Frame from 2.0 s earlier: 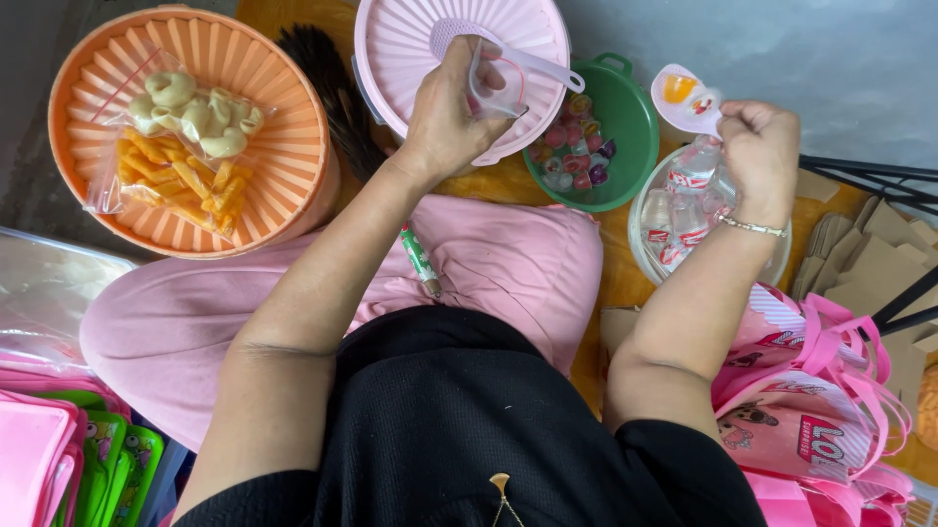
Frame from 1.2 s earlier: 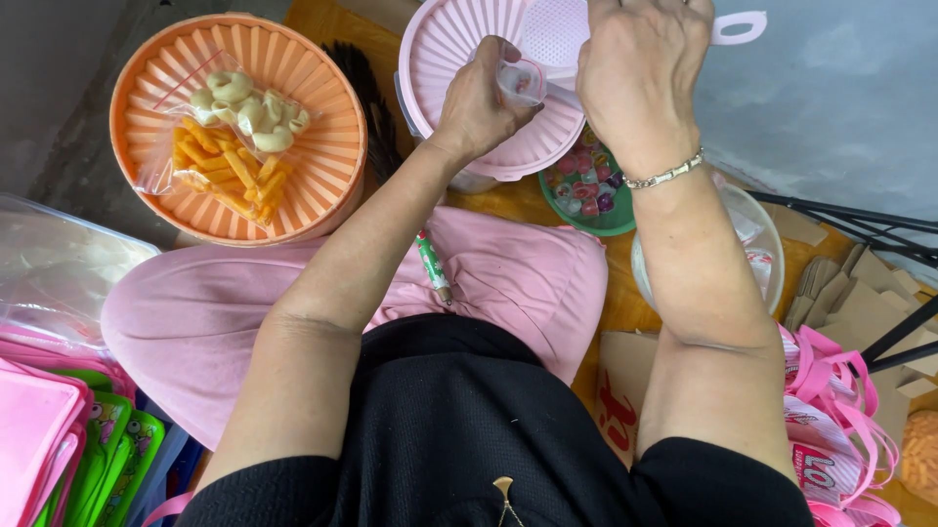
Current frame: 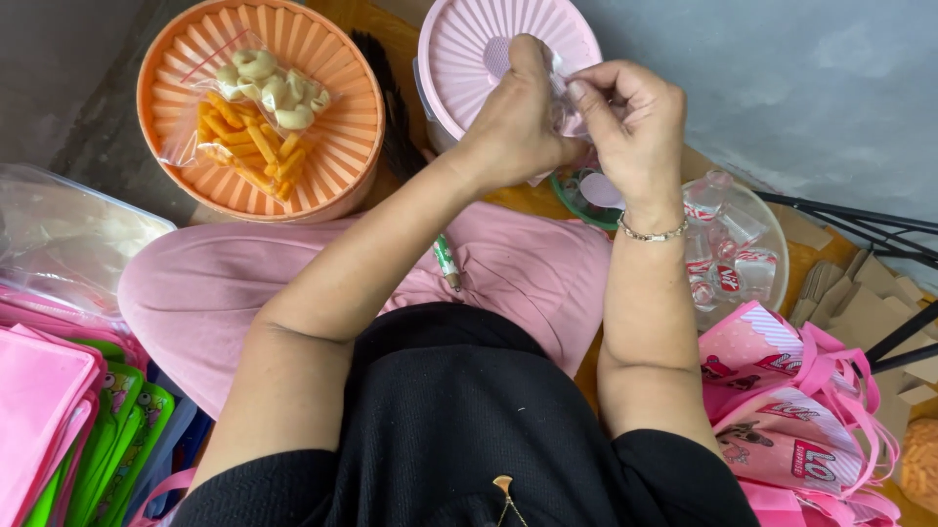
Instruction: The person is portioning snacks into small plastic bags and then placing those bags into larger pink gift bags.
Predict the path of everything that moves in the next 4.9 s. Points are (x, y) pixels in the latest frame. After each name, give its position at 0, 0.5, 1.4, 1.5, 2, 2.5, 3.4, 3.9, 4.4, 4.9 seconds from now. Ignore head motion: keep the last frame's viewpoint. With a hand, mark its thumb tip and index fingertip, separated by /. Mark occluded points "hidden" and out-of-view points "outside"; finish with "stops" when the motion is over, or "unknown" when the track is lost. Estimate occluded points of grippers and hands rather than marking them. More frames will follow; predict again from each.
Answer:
small clear zip bag: (569, 105) (538, 135) (528, 159) (526, 158) (521, 146) (513, 131) (506, 157) (516, 139) (509, 145) (485, 194)
bunch of small colorful jelly cups: (518, 130) (518, 158) (515, 175) (514, 174) (511, 165) (498, 153) (500, 169) (509, 148) (486, 163) (491, 203)
left hand: (586, 143)/(549, 79) (525, 183)/(526, 150) (512, 195)/(505, 170) (514, 188)/(503, 168) (513, 179)/(507, 172) (508, 172)/(493, 144) (508, 143)/(510, 142) (510, 113)/(518, 117) (508, 118)/(509, 97) (462, 150)/(468, 146)
right hand: (568, 92)/(573, 78) (582, 94)/(580, 94) (547, 146)/(559, 130) (547, 153)/(560, 137) (553, 120)/(557, 116) (545, 122)/(553, 112) (533, 130)/(537, 137) (546, 113)/(546, 112) (536, 124)/(535, 120) (508, 188)/(504, 183)

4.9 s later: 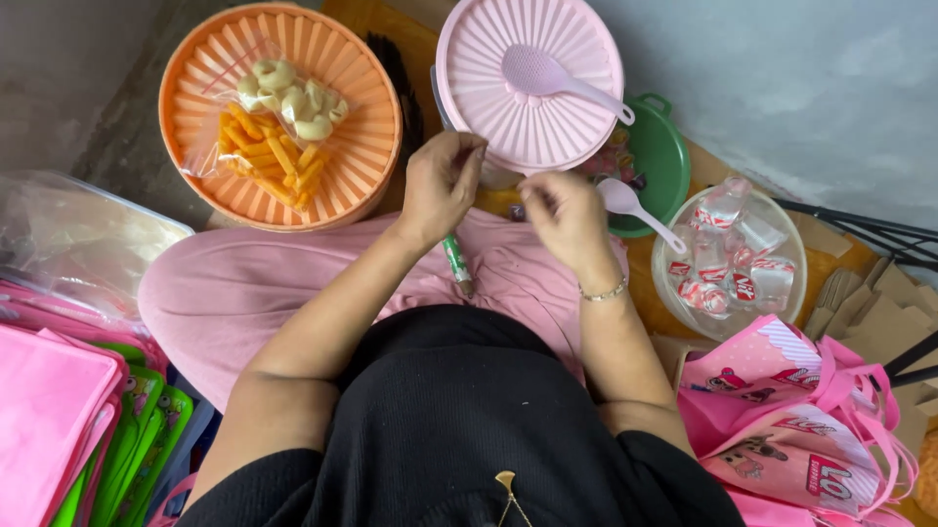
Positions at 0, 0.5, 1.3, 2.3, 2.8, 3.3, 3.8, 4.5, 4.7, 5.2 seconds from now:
small clear zip bag: (503, 193) (524, 200) (532, 200) (529, 221) (528, 189) (529, 183) (526, 176) (532, 121) stops
bunch of small colorful jelly cups: (509, 202) (527, 197) (530, 198) (511, 218) hidden hidden hidden (527, 128) stops
left hand: (480, 147)/(487, 144) (488, 248)/(491, 233) (473, 276)/(473, 254) (543, 223)/(544, 200) (527, 176)/(525, 164) (540, 166)/(543, 165) (537, 166)/(535, 155) (522, 93)/(509, 99) (509, 90)/(496, 98) (512, 82)/(505, 94)
right hand: (526, 187)/(522, 182) (531, 210)/(551, 205) (552, 205)/(554, 206) (560, 210)/(557, 208) (565, 177)/(563, 182) (552, 157)/(554, 164) (548, 156)/(557, 162) (561, 98)/(593, 123) (553, 100)/(585, 124) (530, 108)/(544, 74)

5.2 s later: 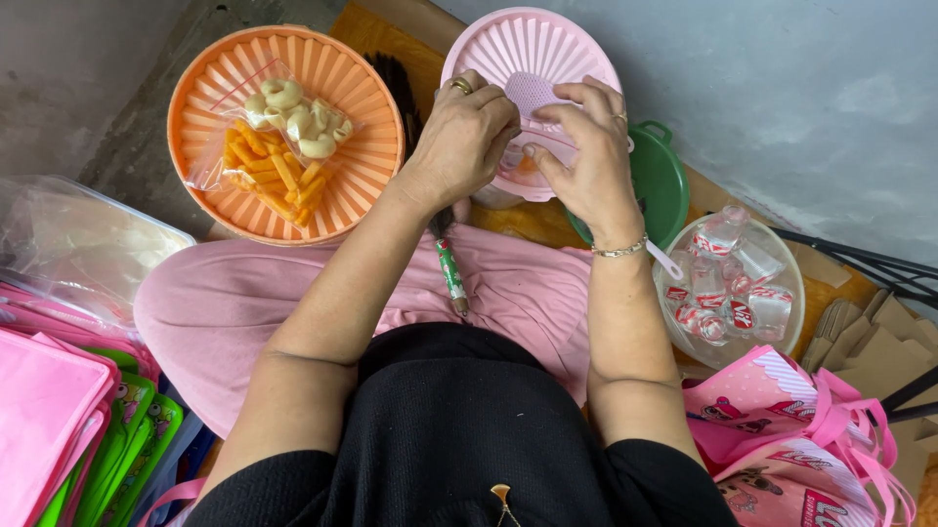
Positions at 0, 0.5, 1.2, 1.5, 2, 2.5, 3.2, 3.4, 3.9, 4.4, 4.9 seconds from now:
lilac textured rice paddle: (550, 105) (550, 105) (568, 119) (664, 110) (621, 210) stops
small clear zip bag: (525, 158) (528, 155) (507, 148) (501, 154) (514, 149) (465, 188) (332, 113) (341, 103) stops
bunch of small colorful jelly cups: (520, 162) (522, 156) (495, 151) (486, 164) (471, 186) (455, 210) (345, 120) (345, 111) stops
pink LOL gift bag: (41, 419) (41, 419) (41, 419) (41, 419) (41, 419) (41, 419) (41, 419) (41, 419) (13, 416) (44, 380) (353, 257)
left hand: (513, 121)/(506, 131) (516, 123)/(505, 140) (488, 112)/(482, 118) (503, 136)/(490, 115) (503, 113)/(501, 102) (413, 177)/(404, 137) (54, 236)/(56, 232) outside (118, 342)/outside outside (75, 354)/(136, 355)
right hand: (529, 145)/(544, 114) (553, 137)/(562, 143) (580, 140)/(596, 118) (663, 145)/(664, 146) (642, 182)/(640, 180) (440, 186)/(434, 172) (360, 135)/(356, 126) (410, 188)/(421, 201) (410, 249)/(425, 275) (406, 266)/(416, 281) (361, 325)/(343, 234)

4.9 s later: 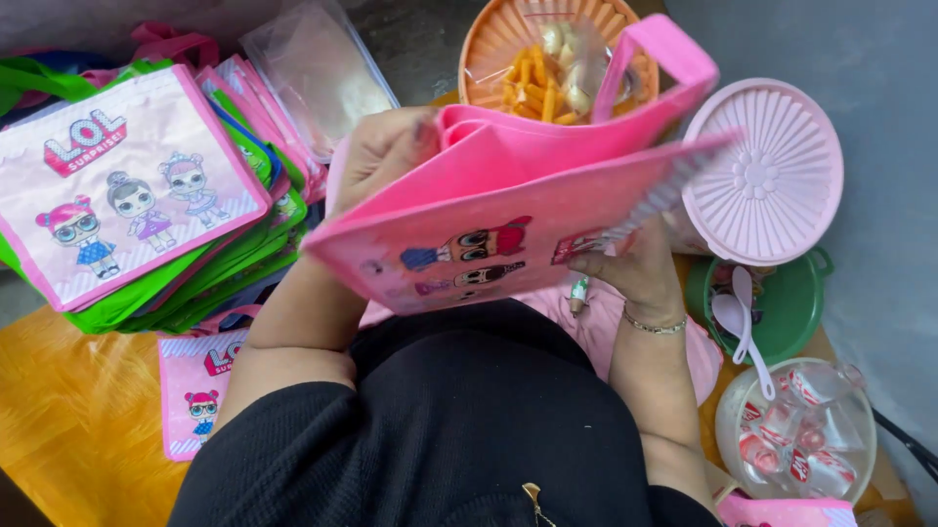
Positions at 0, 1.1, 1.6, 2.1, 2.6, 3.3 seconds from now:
pink LOL gift bag: (506, 205) (642, 259) (622, 280) (607, 294) (613, 291) (563, 327)
left hand: (422, 132)/(444, 163) (580, 159)/(567, 198) (686, 196)/(691, 180) (582, 303)/(642, 270) (639, 348)/(650, 357) (589, 415)/(541, 385)
right hand: (553, 256)/(590, 174) (810, 305)/(798, 313) (730, 325)/(733, 316) (642, 404)/(629, 397) (693, 377)/(681, 370) (585, 372)/(593, 384)

